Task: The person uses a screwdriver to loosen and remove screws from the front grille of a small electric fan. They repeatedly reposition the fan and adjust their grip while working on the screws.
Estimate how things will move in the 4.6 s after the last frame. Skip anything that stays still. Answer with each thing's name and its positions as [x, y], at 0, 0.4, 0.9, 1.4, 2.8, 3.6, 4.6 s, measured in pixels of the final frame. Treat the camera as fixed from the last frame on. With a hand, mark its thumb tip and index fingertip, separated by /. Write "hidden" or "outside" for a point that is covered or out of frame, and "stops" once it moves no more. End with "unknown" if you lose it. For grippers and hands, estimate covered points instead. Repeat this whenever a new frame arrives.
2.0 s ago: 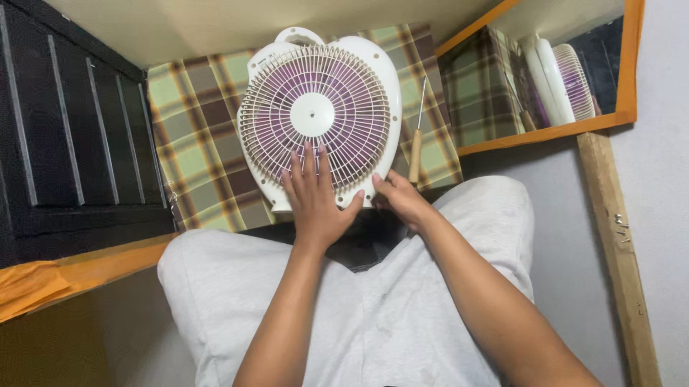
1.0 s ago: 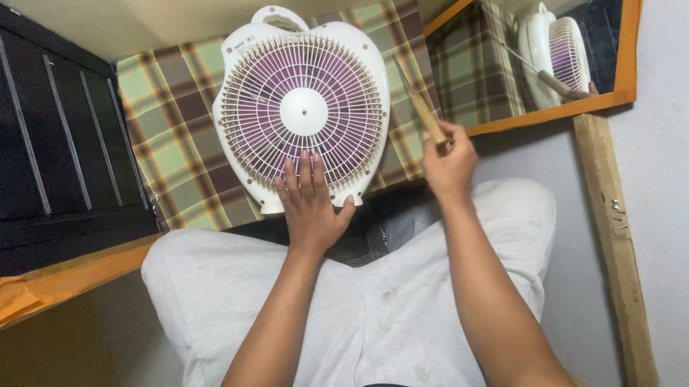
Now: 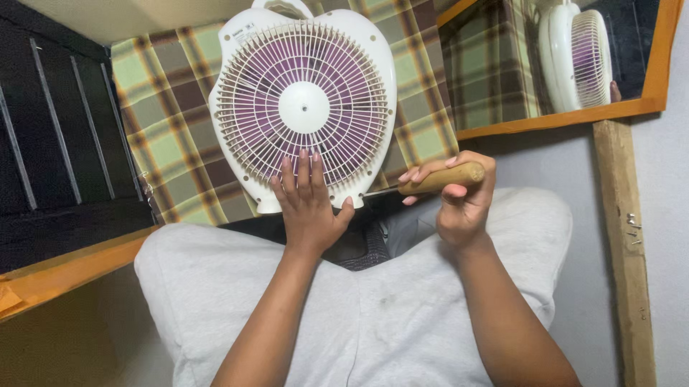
wooden-handled screwdriver: [422, 184] [400, 196] [389, 209] [399, 210] [381, 209] [382, 212] [425, 126]
left hand: [348, 196]/[315, 158] [348, 196]/[315, 158] [348, 195]/[314, 157] [347, 195]/[313, 158] [346, 195]/[312, 158] [348, 195]/[317, 156] [346, 211]/[326, 163]
right hand: [454, 195]/[451, 165] [417, 216]/[418, 182] [398, 228]/[412, 210] [394, 231]/[431, 227] [384, 221]/[411, 212] [389, 215]/[408, 208] [429, 151]/[441, 155]

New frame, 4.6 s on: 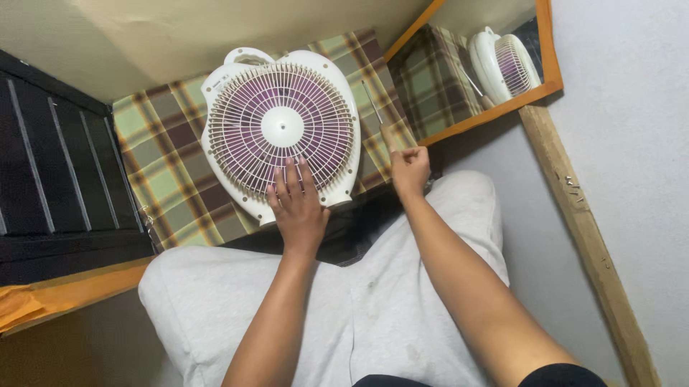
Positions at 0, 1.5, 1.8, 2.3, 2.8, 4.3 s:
left hand: [329, 209]/[302, 163] [255, 190]/[274, 194] [254, 187]/[272, 192] [256, 193]/[274, 191] [266, 195]/[278, 191] [296, 194]/[265, 174]
right hand: [394, 151]/[405, 153] [335, 168]/[333, 173] [338, 163]/[332, 173] [332, 175]/[327, 182] [336, 180]/[334, 183] [341, 213]/[336, 200]

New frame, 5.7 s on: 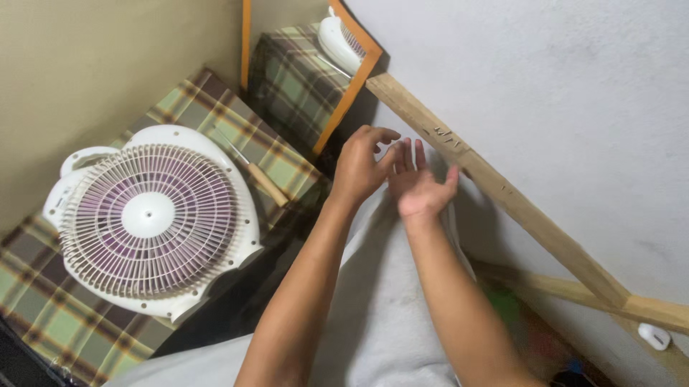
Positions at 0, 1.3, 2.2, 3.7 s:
wooden-handled screwdriver: [254, 171] [254, 171] [246, 167] [216, 183]
left hand: [394, 148]/[394, 135] [385, 115]/[384, 115] [124, 305]/[121, 299] [126, 311]/[136, 304]
right hand: [460, 164]/[418, 140] [462, 158]/[412, 130] [266, 203]/[275, 164] [235, 138]/[225, 147]

